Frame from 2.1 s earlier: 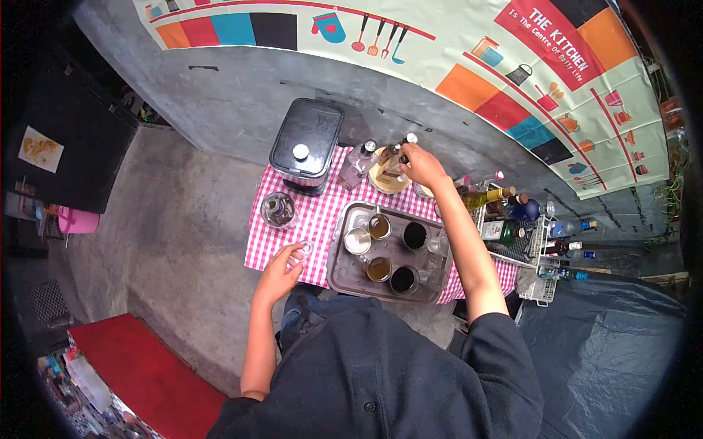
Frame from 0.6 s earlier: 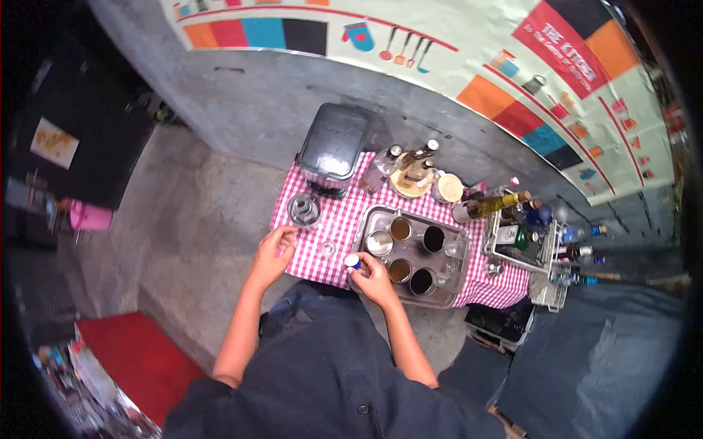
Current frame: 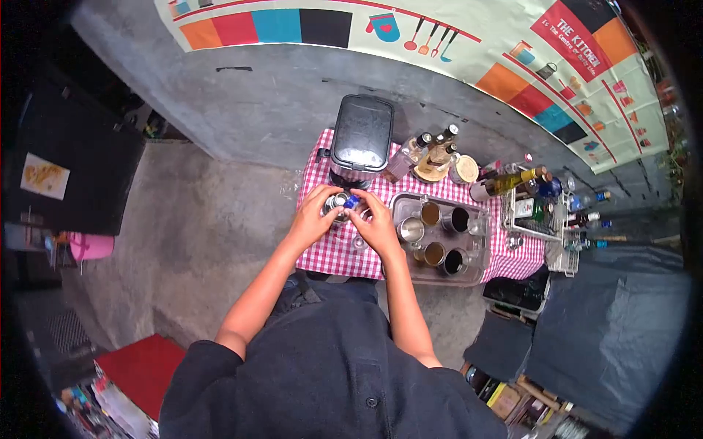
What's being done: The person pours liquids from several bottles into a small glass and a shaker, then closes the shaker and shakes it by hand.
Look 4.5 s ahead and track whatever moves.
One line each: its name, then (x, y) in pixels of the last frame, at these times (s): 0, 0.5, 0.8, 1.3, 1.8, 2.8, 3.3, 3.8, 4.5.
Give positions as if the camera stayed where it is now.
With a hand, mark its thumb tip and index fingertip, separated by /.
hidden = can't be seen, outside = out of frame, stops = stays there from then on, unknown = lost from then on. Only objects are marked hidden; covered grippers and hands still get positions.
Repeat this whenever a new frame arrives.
right hand: (348, 213)/(353, 192) (341, 210)/(345, 193) (345, 209)/(346, 198) (339, 202)/(356, 189) (332, 206)/(350, 191) (343, 209)/(352, 188) (338, 211)/(341, 193) (336, 211)/(339, 192) (330, 194)/(341, 194)

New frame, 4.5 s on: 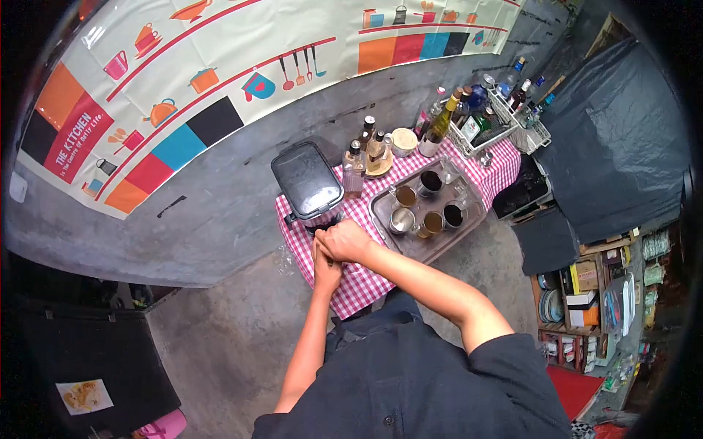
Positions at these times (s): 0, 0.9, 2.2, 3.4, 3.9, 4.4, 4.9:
left hand: (340, 253)/(324, 235) (339, 251)/(327, 234) (340, 268)/(313, 252) (382, 268)/(357, 259) (378, 262)/(364, 255) (378, 270)/(357, 262) (374, 278)/(360, 266)
right hand: (320, 246)/(327, 239) (320, 247)/(335, 238) (393, 273)/(398, 263) (435, 258)/(432, 258) (450, 239)/(446, 240) (403, 179)/(393, 161) (350, 160)/(347, 145)

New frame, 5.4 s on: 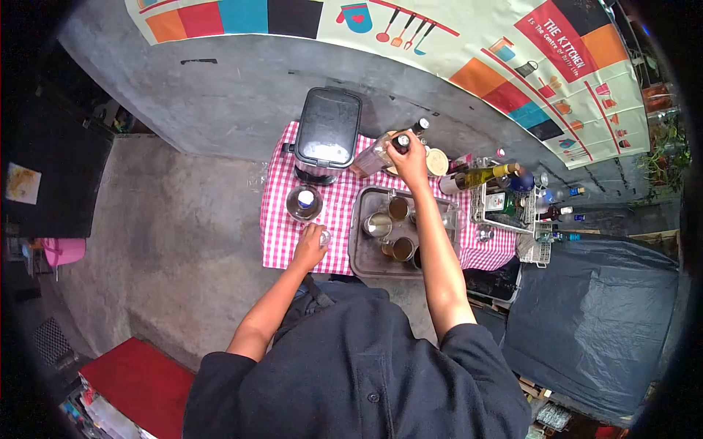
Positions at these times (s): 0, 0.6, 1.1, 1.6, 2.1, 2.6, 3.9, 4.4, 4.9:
square textured glass whisky bottle: (376, 156) (433, 195) (433, 222) (419, 236) (444, 243) (442, 240) (297, 212) (260, 217) (274, 209)
black whisky bottle cap: (402, 143) (507, 188) (506, 209) (491, 198) (514, 215) (524, 211) (364, 184) (346, 190) (347, 192)
left hand: (324, 247)/(324, 228) (326, 247)/(321, 222) (365, 269)/(350, 213) (424, 274)/(415, 239) (443, 278)/(440, 243) (437, 277)/(437, 237) (284, 264)/(289, 217) (252, 263)/(255, 225) (264, 263)/(272, 222)
right hand: (388, 143)/(396, 139) (483, 184)/(487, 182) (483, 207)/(486, 204) (482, 200)/(470, 195) (513, 199)/(512, 195) (519, 210)/(526, 187) (362, 190)/(366, 172) (345, 195)/(349, 184) (359, 193)/(367, 173)

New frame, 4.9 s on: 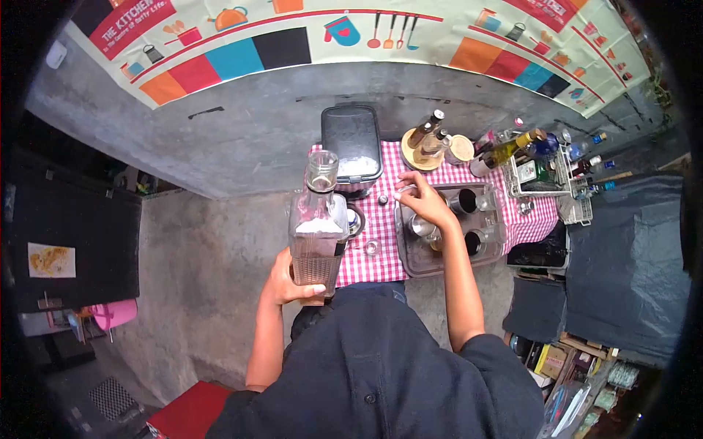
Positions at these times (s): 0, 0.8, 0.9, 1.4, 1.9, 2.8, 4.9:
square textured glass whisky bottle: (319, 234) (452, 227) (461, 227) (485, 243) (478, 253) (488, 260) (507, 276)
small clear shot glass: (372, 248) (372, 248) (372, 248) (372, 248) (371, 247) (409, 258) (451, 279)
left hand: (321, 287)/(320, 246) (438, 276)/(437, 233) (453, 278)/(448, 234) (458, 276)/(445, 225) (377, 262)/(360, 242) (420, 266)/(414, 245) (458, 292)/(467, 267)
right hand: (396, 198)/(398, 177) (455, 270)/(477, 192) (447, 263)/(476, 200) (476, 268)/(487, 218) (477, 272)/(470, 230) (490, 284)/(477, 240) (516, 298)/(497, 248)

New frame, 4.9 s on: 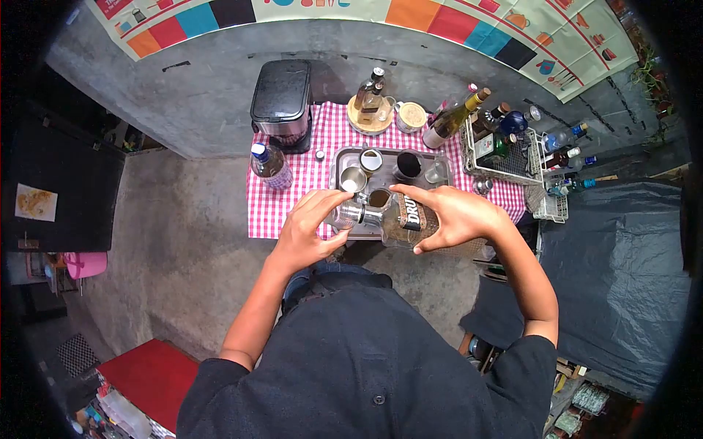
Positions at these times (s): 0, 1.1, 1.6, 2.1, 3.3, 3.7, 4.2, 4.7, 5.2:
square textured glass whisky bottle: (409, 221) (411, 222) (409, 221) (407, 223) (380, 207) (335, 175) (300, 164) (299, 170) (305, 168)
small clear shot glass: (342, 216) (343, 220) (341, 221) (339, 222) (311, 203) (244, 179) (211, 174) (219, 166) (284, 168)
right hand: (422, 251)/(397, 185) (425, 251)/(398, 186) (423, 250)/(395, 187) (422, 252)/(396, 188) (399, 245)/(376, 184) (334, 212)/(338, 168) (297, 177)/(311, 148) (295, 187)/(308, 159) (350, 187)/(354, 167)

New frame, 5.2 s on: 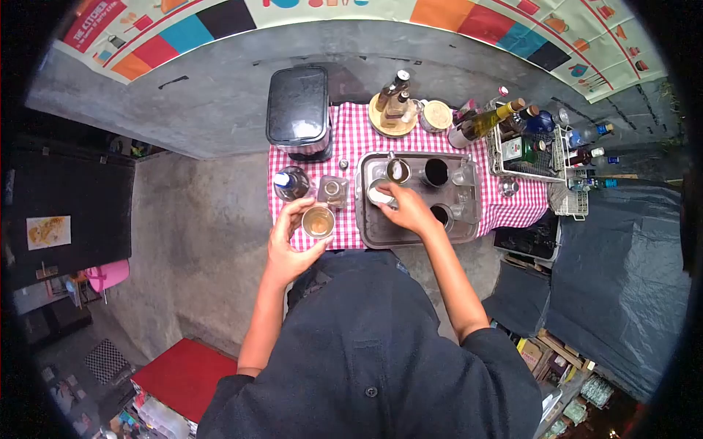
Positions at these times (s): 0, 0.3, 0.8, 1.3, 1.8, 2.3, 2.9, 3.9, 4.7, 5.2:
square textured glass whisky bottle: (333, 192) (333, 192) (333, 192) (333, 192) (333, 192) (333, 192) (334, 193) (373, 175) (390, 206) (459, 217)
small clear shot glass: (319, 222) (375, 226) (376, 206) (384, 195) (380, 199) (363, 225) (278, 223) (248, 204) (317, 182) (387, 192)
left hand: (329, 238)/(311, 200) (383, 240)/(370, 210) (386, 211)/(371, 192) (388, 205)/(374, 183) (388, 205)/(375, 184) (375, 240)/(366, 207) (287, 237)/(279, 209) (254, 223)/(252, 187) (324, 204)/(321, 162) (389, 213)/(390, 176)
right hand: (381, 209)/(383, 185) (418, 231)/(420, 195) (418, 236)/(416, 196) (419, 233)/(415, 196) (434, 210)/(428, 187) (414, 214)/(405, 192) (337, 216)/(344, 170) (365, 188)/(392, 154) (387, 230)/(384, 174) (462, 243)/(449, 198)

